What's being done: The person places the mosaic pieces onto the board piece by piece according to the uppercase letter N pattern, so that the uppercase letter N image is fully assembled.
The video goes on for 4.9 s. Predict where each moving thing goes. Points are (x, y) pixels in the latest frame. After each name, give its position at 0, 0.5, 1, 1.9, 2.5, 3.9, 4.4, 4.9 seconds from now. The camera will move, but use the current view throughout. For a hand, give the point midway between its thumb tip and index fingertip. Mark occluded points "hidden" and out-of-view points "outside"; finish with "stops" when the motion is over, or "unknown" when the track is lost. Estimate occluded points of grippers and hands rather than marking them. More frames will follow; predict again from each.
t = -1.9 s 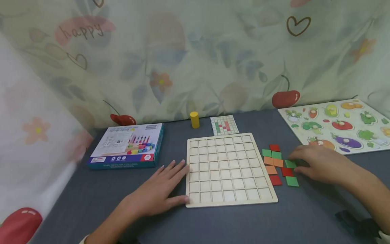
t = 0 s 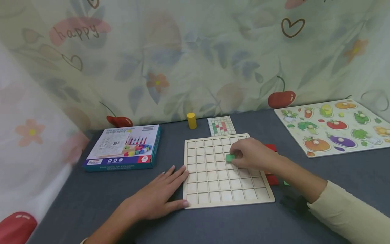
green square tile: (230, 158) (208, 157) (201, 158) stops
green square tile: (264, 153) (264, 153) (264, 153) (264, 153) (264, 153) (264, 156) (252, 157) (234, 157)
right hand: (230, 158) (212, 157) (203, 158) (218, 176) (261, 155) (262, 152) (250, 154) (234, 154)

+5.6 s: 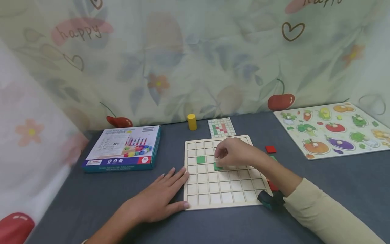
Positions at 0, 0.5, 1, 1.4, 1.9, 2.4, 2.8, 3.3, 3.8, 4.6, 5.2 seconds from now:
green square tile: (218, 166) (213, 166) (199, 169) stops
green square tile: (274, 158) (274, 158) (274, 158) (274, 158) (272, 158) (271, 158) (269, 158) (267, 158) (261, 160) (239, 163) (215, 170)
right hand: (216, 160) (212, 165) (199, 168) (205, 166) (252, 161) (270, 159) (267, 156) (265, 154) (260, 156) (240, 159) (217, 166)

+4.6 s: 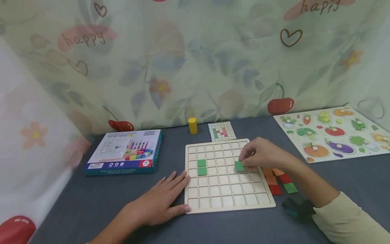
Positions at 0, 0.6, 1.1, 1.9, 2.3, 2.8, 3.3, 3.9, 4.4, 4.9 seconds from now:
green square tile: (239, 166) (216, 173) (202, 181) stops
green square tile: (290, 188) (290, 188) (290, 188) (290, 188) (290, 188) (290, 188) (289, 190) (290, 193) (269, 188) (247, 185)
right hand: (240, 162) (218, 168) (205, 175) (221, 171) (245, 174) (278, 184) (284, 187) (281, 190) (265, 184) (245, 179)

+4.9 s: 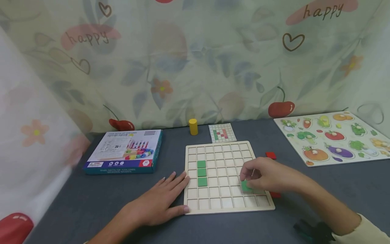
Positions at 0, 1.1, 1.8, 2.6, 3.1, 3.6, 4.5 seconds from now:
green square tile: (246, 186) (203, 193) stops
red square tile: (271, 155) (271, 155) (271, 155) (270, 155) (270, 155) (269, 155) (250, 159)
right hand: (244, 181) (204, 187) (206, 185) (263, 150) (267, 154) (266, 152) (248, 154)

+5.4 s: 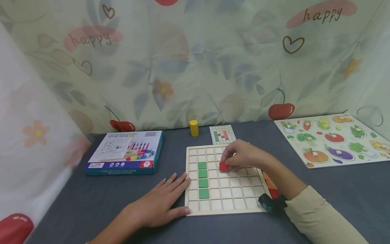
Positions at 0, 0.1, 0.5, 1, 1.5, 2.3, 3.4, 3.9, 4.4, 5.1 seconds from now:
red square tile: (224, 167) (221, 167) (213, 173) stops
red square tile: (275, 194) (275, 194) hidden hidden hidden (272, 193) (275, 194) (273, 191) (262, 185) (239, 180)
right hand: (224, 162) (221, 163) (214, 168) (213, 169) (223, 169) (269, 190) (271, 189) (270, 185) (259, 180) (239, 175)

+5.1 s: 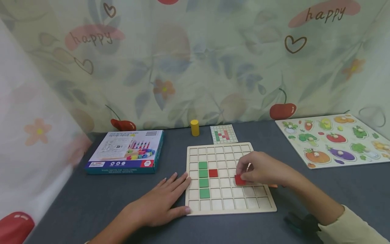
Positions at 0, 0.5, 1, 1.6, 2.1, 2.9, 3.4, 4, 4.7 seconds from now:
red square tile: (240, 180) (225, 181) stops
red square tile: hidden hidden hidden hidden (283, 182) (281, 183) (277, 182) (260, 183) (238, 189)
right hand: (240, 175) (226, 175) (224, 178) (256, 175) (279, 181) (278, 179) (273, 177) (256, 179) (238, 183)

